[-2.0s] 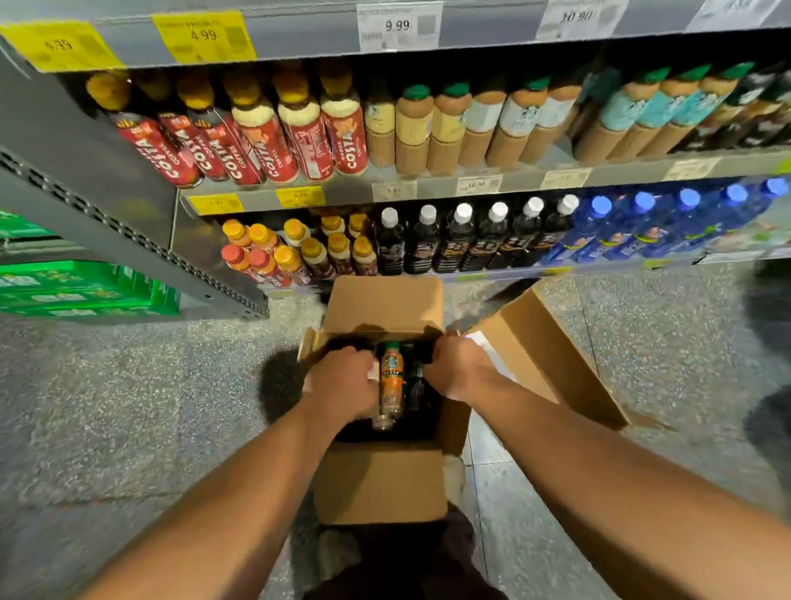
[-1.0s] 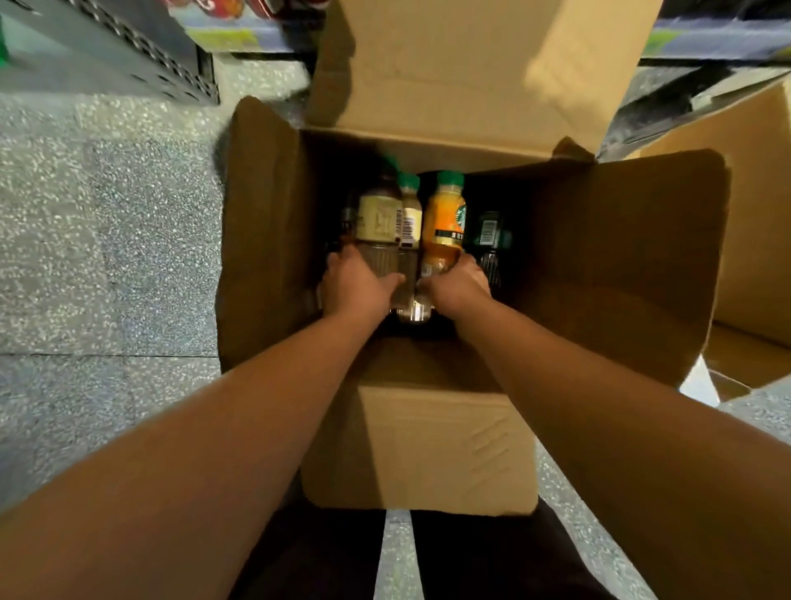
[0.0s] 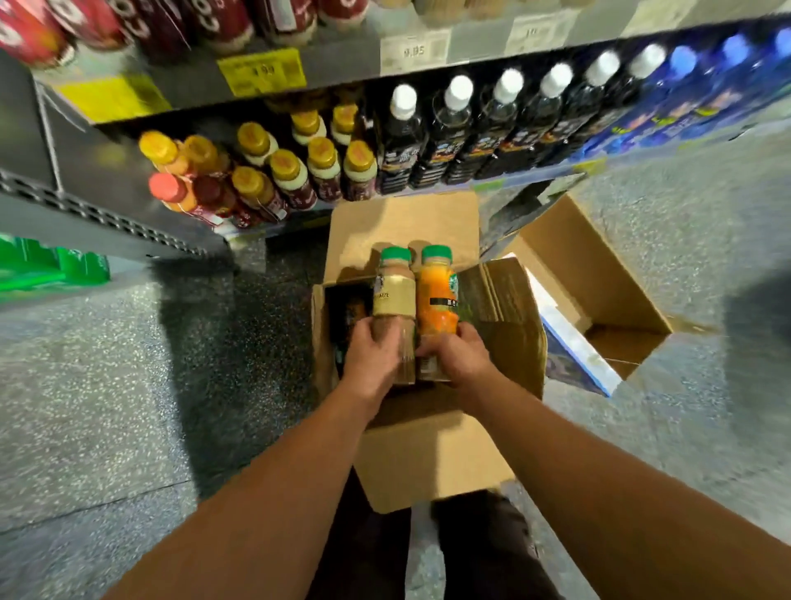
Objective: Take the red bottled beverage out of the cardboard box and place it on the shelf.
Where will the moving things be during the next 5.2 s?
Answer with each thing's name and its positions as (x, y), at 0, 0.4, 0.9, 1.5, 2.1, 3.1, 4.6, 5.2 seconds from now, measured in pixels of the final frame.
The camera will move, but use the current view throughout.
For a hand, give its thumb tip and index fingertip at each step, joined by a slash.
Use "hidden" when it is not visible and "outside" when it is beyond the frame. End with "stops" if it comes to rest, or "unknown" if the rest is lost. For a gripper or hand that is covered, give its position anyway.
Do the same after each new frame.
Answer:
beige Starbucks latte bottle: (394, 309) (444, 318) hidden hidden hidden hidden hidden hidden
orange Starbucks bottle: (436, 307) (517, 318) hidden hidden hidden hidden hidden hidden
left hand: (396, 313)/(381, 310) (468, 333)/(458, 324) unknown
right hand: (419, 353)/(437, 324) (484, 396)/(490, 337) unknown

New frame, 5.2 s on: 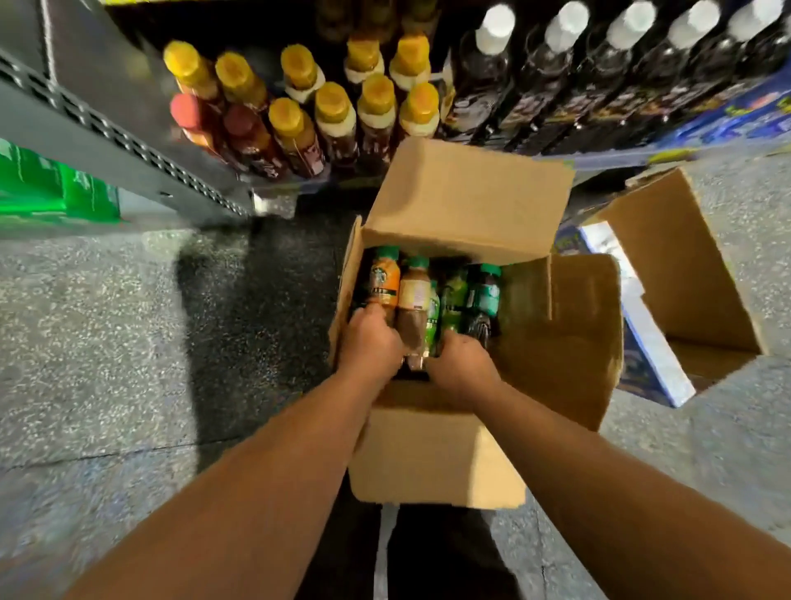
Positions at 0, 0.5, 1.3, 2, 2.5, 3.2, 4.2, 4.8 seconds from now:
orange Starbucks bottle: (383, 285) (383, 287) (431, 282) hidden hidden hidden hidden hidden
beige Starbucks latte bottle: (414, 307) (415, 299) (492, 304) hidden hidden hidden hidden hidden
left hand: (387, 324)/(382, 312) (396, 311)/(369, 313) (451, 328)/(426, 296) unknown
right hand: (426, 357)/(432, 355) (397, 332)/(424, 322) (435, 367)/(447, 329) unknown

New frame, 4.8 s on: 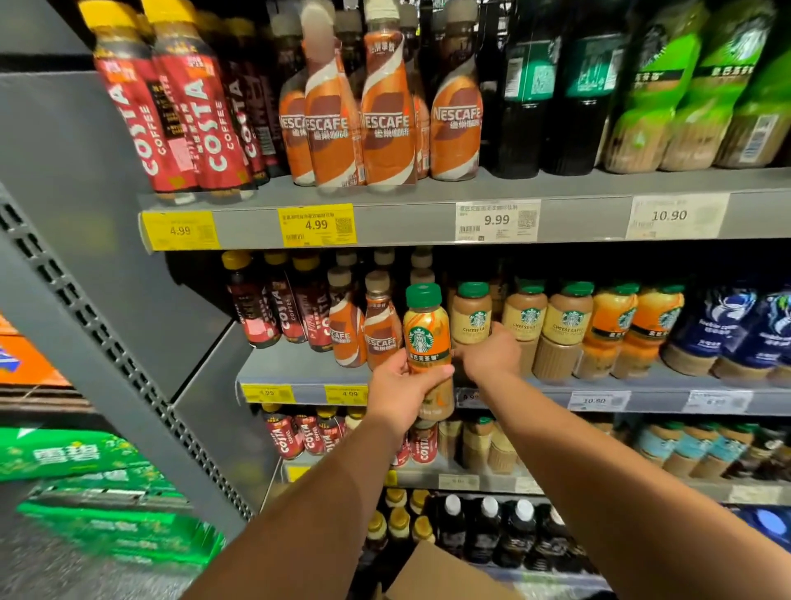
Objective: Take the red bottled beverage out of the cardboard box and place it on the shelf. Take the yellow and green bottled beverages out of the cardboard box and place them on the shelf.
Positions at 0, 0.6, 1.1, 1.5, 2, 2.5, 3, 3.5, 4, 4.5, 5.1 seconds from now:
orange Starbucks bottle: (428, 349) (597, 369) (735, 333) (722, 320) (709, 326) (707, 326) (693, 335) stops
beige Starbucks latte bottle: (471, 328) (494, 325) stops
left hand: (453, 368)/(440, 349) (582, 375)/(591, 376) (643, 324)/(636, 337) (645, 319)/(631, 331) (650, 321)/(637, 333) (646, 329)/(634, 341) (601, 449)/(569, 441) outside outside outside outside
right hand: (455, 344)/(473, 336) (552, 409)/(576, 383) (676, 366)/(702, 341) (674, 347)/(689, 323) (668, 358)/(689, 327) (673, 350)/(701, 336) (636, 461)/(638, 454) outside outside outside outside

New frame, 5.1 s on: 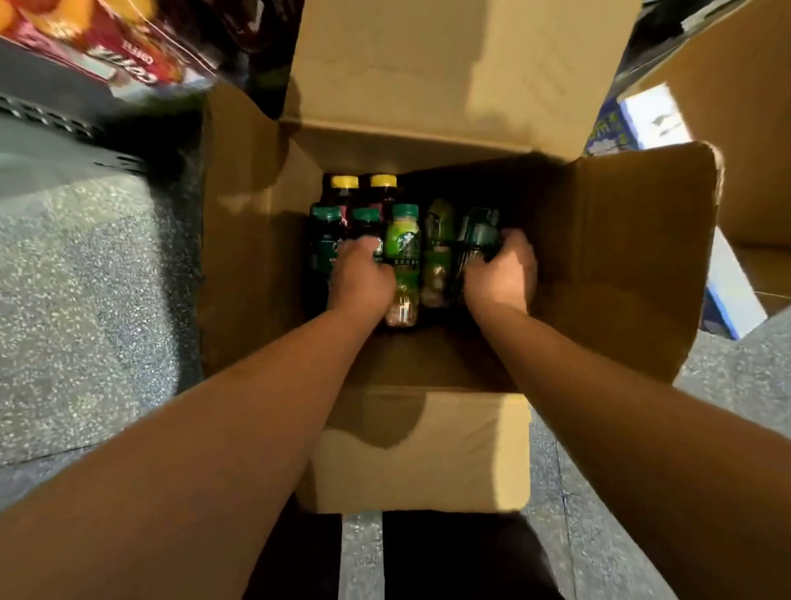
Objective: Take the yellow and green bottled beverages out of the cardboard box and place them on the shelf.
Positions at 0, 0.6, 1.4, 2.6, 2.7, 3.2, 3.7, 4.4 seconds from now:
light green Starbucks bottle: (436, 254) (441, 253) (471, 251) hidden hidden hidden hidden hidden
left hand: (382, 259)/(378, 237) (398, 270)/(400, 268) (426, 260)/(430, 232) unknown
right hand: (483, 255)/(501, 234) (436, 262)/(458, 250) (445, 275)/(438, 240) unknown

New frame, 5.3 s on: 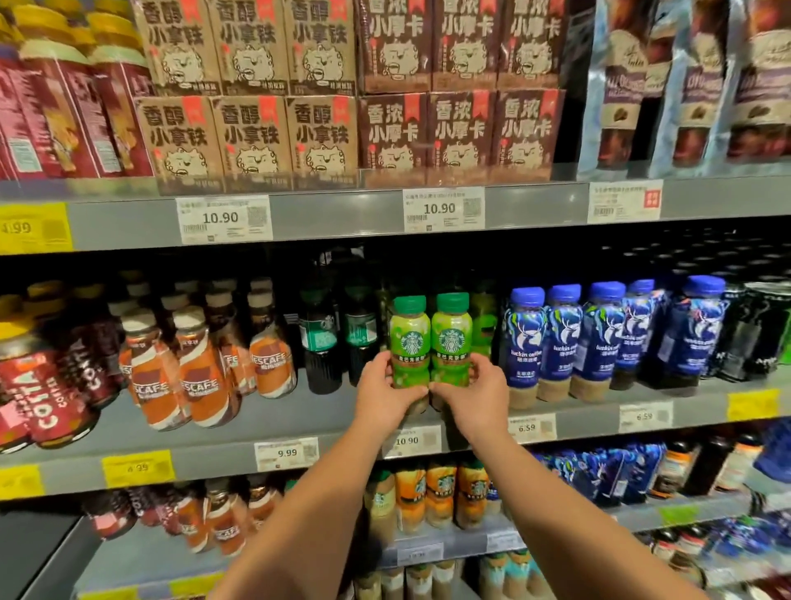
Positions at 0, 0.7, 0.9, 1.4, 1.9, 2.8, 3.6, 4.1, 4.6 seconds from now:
light green Starbucks bottle: (409, 350) (436, 349) stops
light green Starbucks bottle: (451, 348) (478, 347) (477, 346) (475, 354) stops
left hand: (426, 391)/(406, 360) (448, 391)/(424, 361) (443, 394)/(416, 367) (347, 462)/(340, 443) outside outside outside outside outside
right hand: (428, 385)/(455, 360) (463, 378)/(495, 370) (470, 389)/(484, 395) (398, 456)/(408, 436) outside outside outside outside outside

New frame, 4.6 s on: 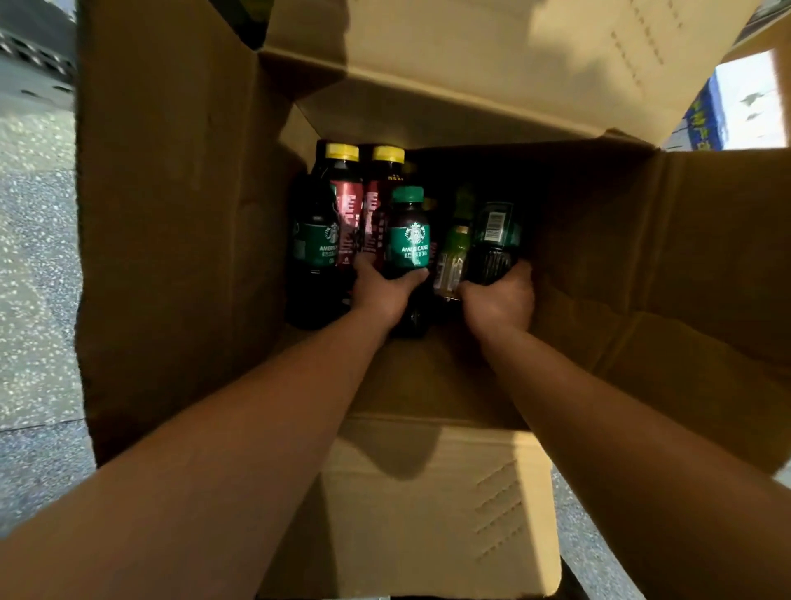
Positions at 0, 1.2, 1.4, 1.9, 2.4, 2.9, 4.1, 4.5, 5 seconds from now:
dark Starbucks Americano bottle: (408, 254) (444, 238) (450, 244) hidden hidden hidden hidden hidden hidden
dark Starbucks Americano bottle: (494, 247) (547, 268) (662, 291) hidden hidden hidden hidden hidden hidden
left hand: (425, 268)/(377, 253) (486, 254)/(454, 222) (567, 280)/(483, 225) unknown
right hand: (462, 274)/(506, 260) (487, 323)/(509, 285) (560, 407)/(532, 313) unknown

